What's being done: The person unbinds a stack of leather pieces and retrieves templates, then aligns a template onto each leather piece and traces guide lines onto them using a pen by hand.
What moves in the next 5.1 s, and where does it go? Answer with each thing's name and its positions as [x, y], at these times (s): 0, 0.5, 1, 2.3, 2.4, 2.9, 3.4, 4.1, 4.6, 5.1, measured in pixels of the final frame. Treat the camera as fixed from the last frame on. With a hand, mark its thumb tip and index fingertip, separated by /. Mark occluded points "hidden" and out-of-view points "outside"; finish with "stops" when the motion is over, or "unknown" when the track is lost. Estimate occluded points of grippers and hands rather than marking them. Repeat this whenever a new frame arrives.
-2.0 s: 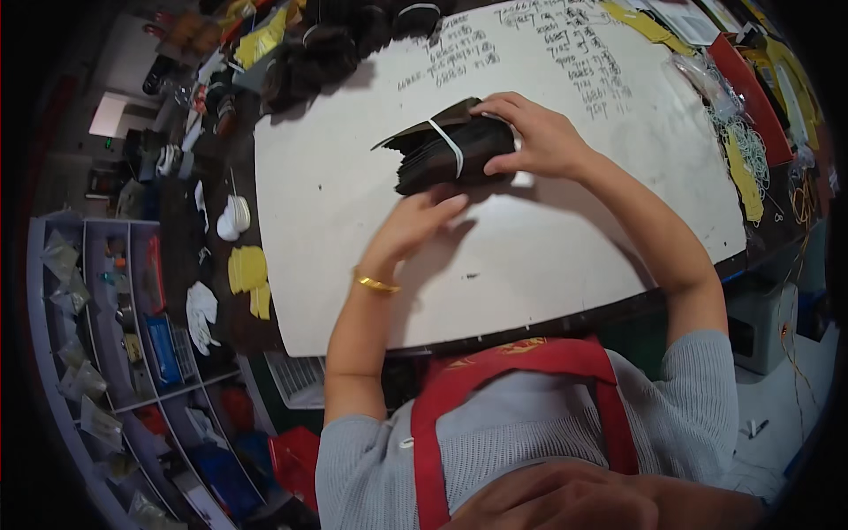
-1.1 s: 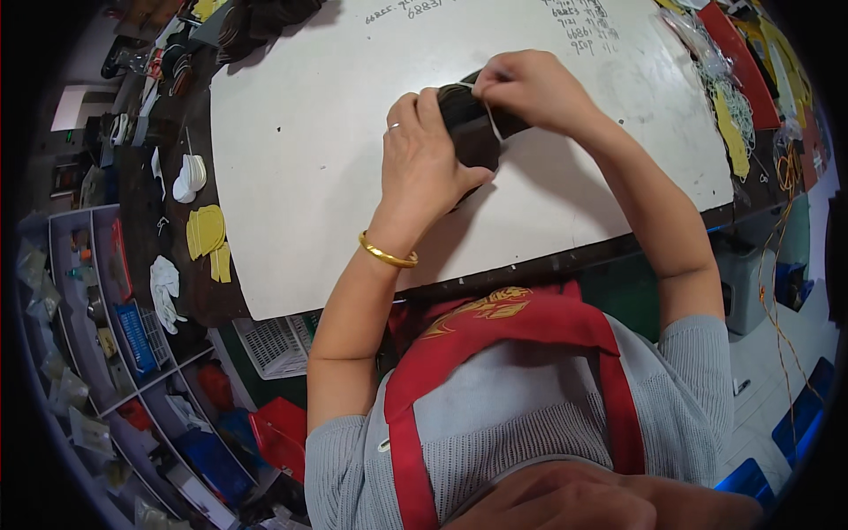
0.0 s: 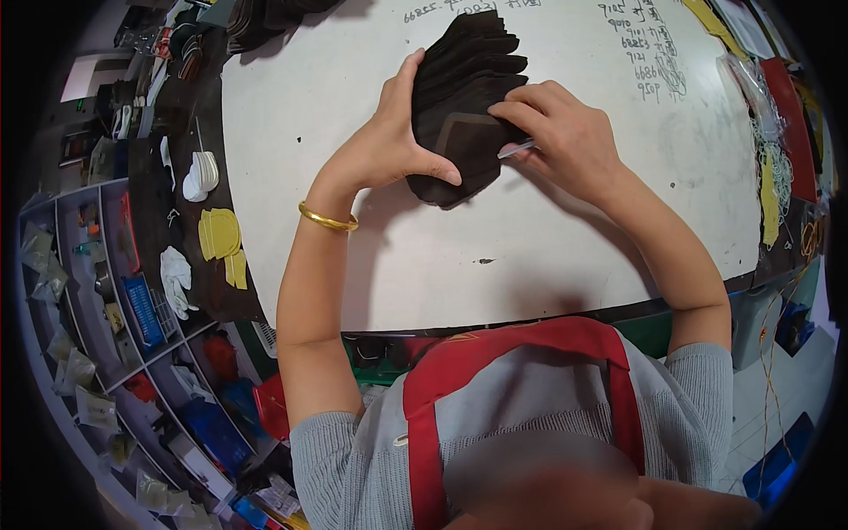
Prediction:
stack of dark brown leather pieces: [466, 111] [467, 118] [461, 119] [449, 31] [449, 28] [460, 111] [499, 181] [480, 163] [501, 91] [472, 118]
small stack of gray-backed leather pieces: hidden hidden hidden [378, 42] [380, 40] [422, 43] stops
thin white marking pen: [515, 150] [492, 173] [485, 131] hidden hidden hidden [616, 259] [500, 111] [531, 24] hidden
left hand: [459, 185]/[420, 53] [460, 145]/[416, 63] [429, 113]/[418, 61] [424, 45]/[454, 25] [434, 44]/[473, 37] [452, 135]/[500, 182] [492, 239]/[471, 156] [474, 208]/[471, 154] [483, 142]/[457, 60] [539, 212]/[566, 163]
right hand: [511, 152]/[499, 109] [504, 166]/[477, 126] [507, 155]/[482, 106] [472, 63]/[455, 27] [480, 56]/[459, 25] [528, 106]/[489, 73] [587, 221]/[586, 198] [487, 131]/[483, 113] [504, 43]/[511, 24] [762, 208]/[777, 204]

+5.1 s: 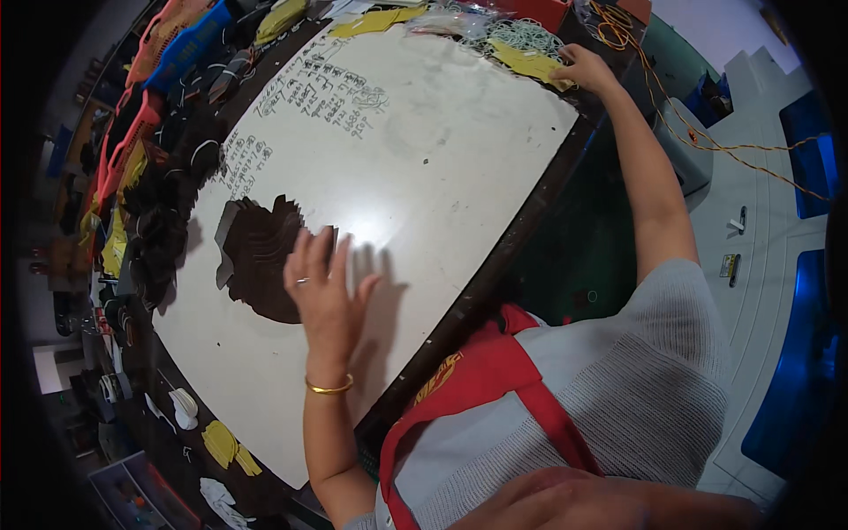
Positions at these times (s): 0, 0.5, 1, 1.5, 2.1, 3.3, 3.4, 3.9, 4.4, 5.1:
yellow slotted template: [527, 64] [523, 65] [402, 111] [379, 123] [403, 102] [398, 109] [404, 104] [386, 122] [404, 129] [422, 116]
bunch of yellow templates: [527, 64] [530, 62] [404, 98] [377, 110] [380, 98] [375, 108] [383, 103] [380, 110] [423, 81] [399, 103]
left hand: [364, 277]/[334, 237] [414, 308]/[412, 289] [416, 118]/[412, 110] [392, 124]/[390, 116] [415, 104]/[411, 97] [414, 107]/[410, 100] [420, 104]/[416, 98] [397, 119]/[395, 111] [368, 125]/[388, 114] [405, 115]/[417, 112]
right hand: [550, 74]/[560, 55] [548, 77]/[553, 58] [427, 91]/[432, 96] [432, 66]/[432, 71] [468, 55]/[463, 58] [458, 67]/[460, 71] [463, 64]/[464, 68] [426, 105]/[423, 107] [468, 74]/[464, 75] [448, 114]/[438, 108]

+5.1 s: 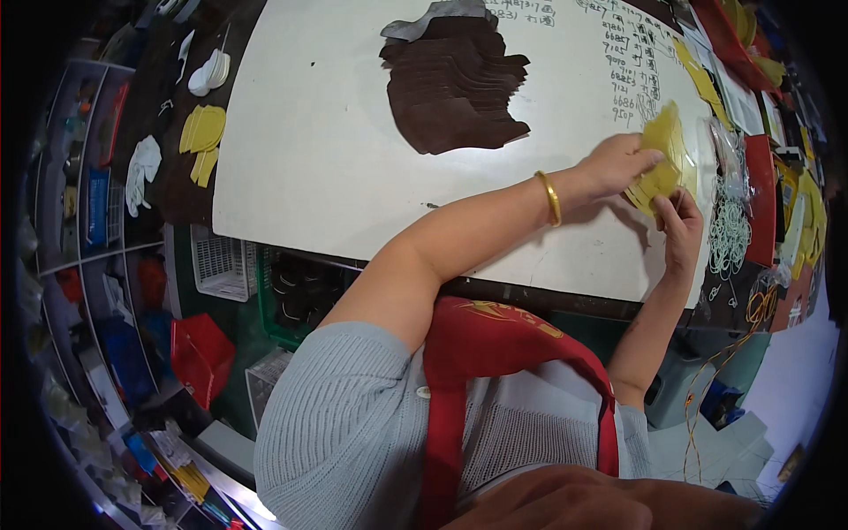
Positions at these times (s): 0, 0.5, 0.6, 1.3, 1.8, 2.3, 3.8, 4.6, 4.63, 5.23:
thin white marking pen: hidden [611, 253] [637, 209] [516, 200] [497, 211] [542, 222] [442, 210] [479, 223] [482, 235] [523, 236]
yellow slotted template: [656, 172] [537, 255] [588, 194] [469, 212] [458, 213] [459, 213] [445, 196] [449, 206] [451, 207] [454, 212]
brown leather piece: hidden [466, 131] [473, 123] [453, 216] hidden hidden hidden hidden hidden hidden
left hand: [656, 160]/[658, 166] [519, 220]/[534, 195] [466, 164]/[481, 139] [432, 256]/[437, 248] [437, 250]/[451, 236] [436, 243]/[453, 231] [483, 296]/[491, 252] [483, 285]/[486, 251] [483, 287]/[487, 252] [473, 266]/[487, 250]
right hand: [664, 194]/[663, 180] [585, 247]/[581, 236] [601, 217]/[599, 214] [493, 206]/[502, 205] [482, 209]/[495, 203] [521, 235]/[528, 229] [421, 224]/[438, 215] [436, 227]/[455, 218] [441, 228]/[460, 220] [493, 224]/[512, 224]

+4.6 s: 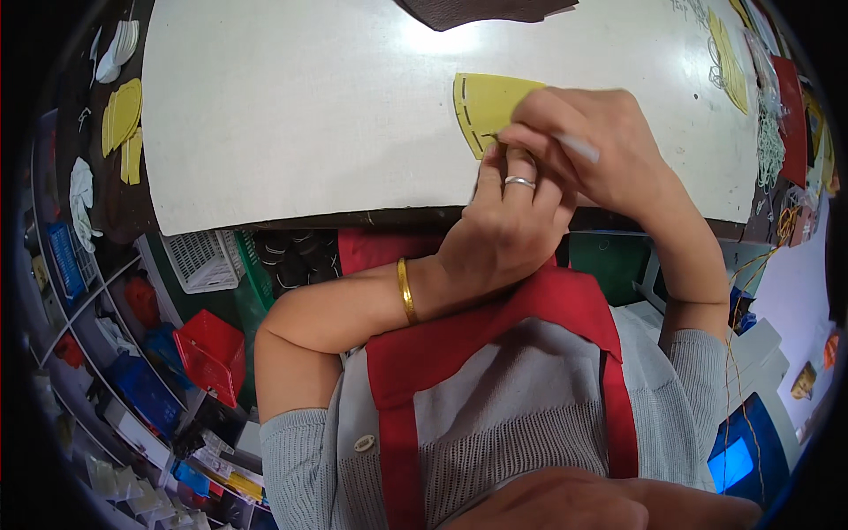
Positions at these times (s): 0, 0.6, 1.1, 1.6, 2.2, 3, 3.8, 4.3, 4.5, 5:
thin white marking pen: [574, 146] [616, 145] [591, 93] [727, 104] [579, 121] [617, 99] [567, 154] [601, 94] [659, 154] [562, 117]
yellow slotted template: [493, 109] [502, 116] [512, 111] [672, 50] [506, 115] [504, 113] [491, 112] [496, 114] [504, 114] [509, 106]
brown leather piece: hidden hidden hidden [520, 97] [510, 125] hidden hidden hidden hidden hidden
left hand: [554, 217]/[557, 168] [538, 188]/[556, 165] [529, 169]/[546, 154] [491, 146]/[510, 120] [482, 173]/[514, 143] [534, 191]/[545, 149] [550, 204]/[545, 162] [547, 190]/[552, 157] [542, 185]/[554, 153] [526, 162]/[533, 150]
right hand: [508, 140]/[532, 125] [576, 128]/[598, 128] [598, 100]/[598, 100] [693, 92]/[685, 79] [558, 124]/[562, 111] [567, 106]/[555, 88] [521, 149]/[544, 135] [553, 90]/[568, 87] [607, 133]/[627, 131] [568, 129]/[582, 123]

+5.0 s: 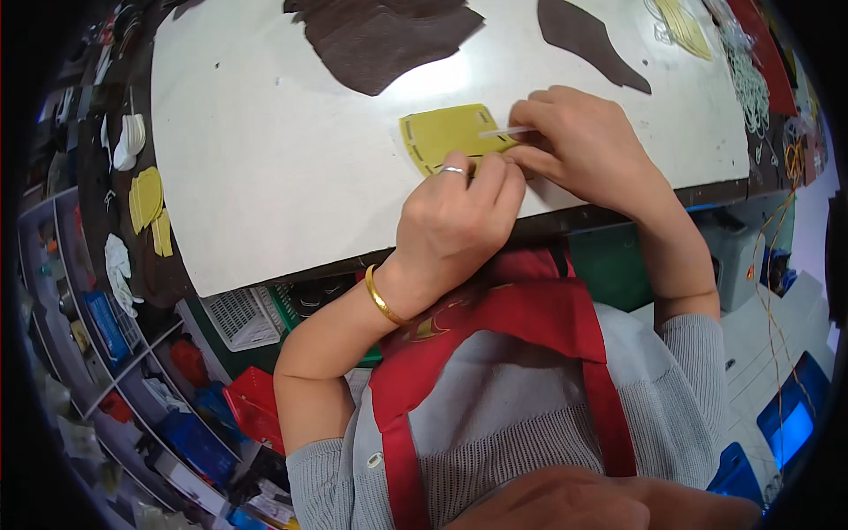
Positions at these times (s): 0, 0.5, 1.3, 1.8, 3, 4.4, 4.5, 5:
thin white marking pen: [507, 131] [596, 94] [566, 121] [469, 119] [547, 154] [632, 51] [628, 45] [563, 112]
yellow slotted template: [454, 136] [492, 100] [454, 139] [421, 142] [451, 142] [577, 27] [576, 8] [460, 130]
brown leather piece: hidden [455, 147] hidden hidden hidden [607, 74] [594, 45] [594, 45]
brown leather piece: hidden hidden hidden hidden hidden [399, 46] [396, 44] [443, 142]
left hand: [484, 183]/[485, 171] [460, 196]/[465, 172] [446, 196]/[470, 157] [504, 211]/[496, 167] [511, 209]/[501, 173] [365, 87]/[380, 60] [363, 84]/[379, 58] [442, 199]/[440, 182]
right hand: [514, 141]/[530, 130] [571, 96]/[560, 87] [547, 148]/[556, 126] [428, 148]/[446, 140] [500, 162]/[513, 145] [618, 63]/[616, 62] [611, 50]/[605, 51] [522, 124]/[518, 122]

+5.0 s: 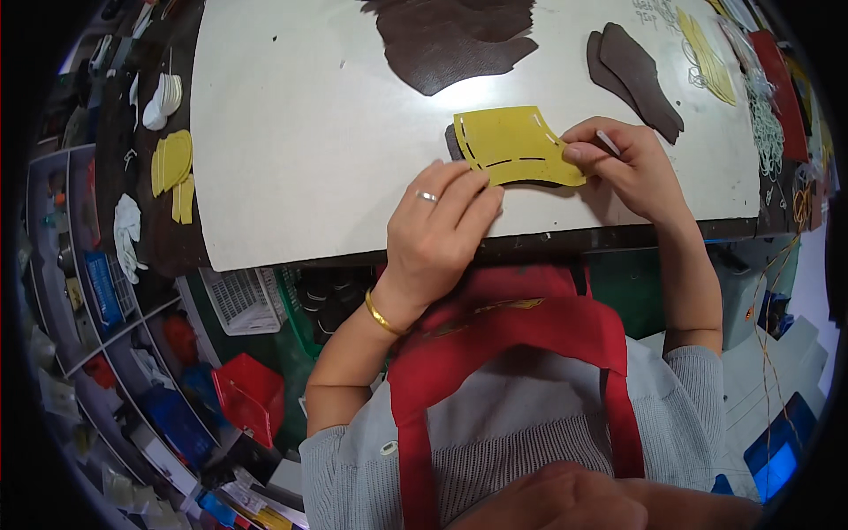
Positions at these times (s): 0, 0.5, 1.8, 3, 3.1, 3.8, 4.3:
thin white marking pen: [608, 143] [593, 136] [544, 143] [590, 122] [566, 138] [594, 147] [602, 127]
yellow slotted template: [513, 146] [506, 151] [486, 149] [505, 151] [500, 148] [508, 146] [500, 146]
brown leather piece: [501, 154] [509, 159] hidden hidden hidden [633, 81] [633, 81]
brown leather piece: hidden hidden hidden [467, 67] [467, 67] [499, 153] [507, 154]
left hand: [490, 208]/[493, 190] [487, 203]/[510, 173] [554, 233]/[550, 190] [535, 201]/[559, 171] [531, 199]/[546, 175] [486, 197]/[498, 176] [482, 198]/[506, 166]
right hand: [571, 149]/[566, 147] [578, 148]/[579, 140] [483, 167]/[505, 155] [590, 118]/[585, 124] [567, 138]/[570, 136] [567, 150]/[564, 144] [582, 145]/[581, 135]

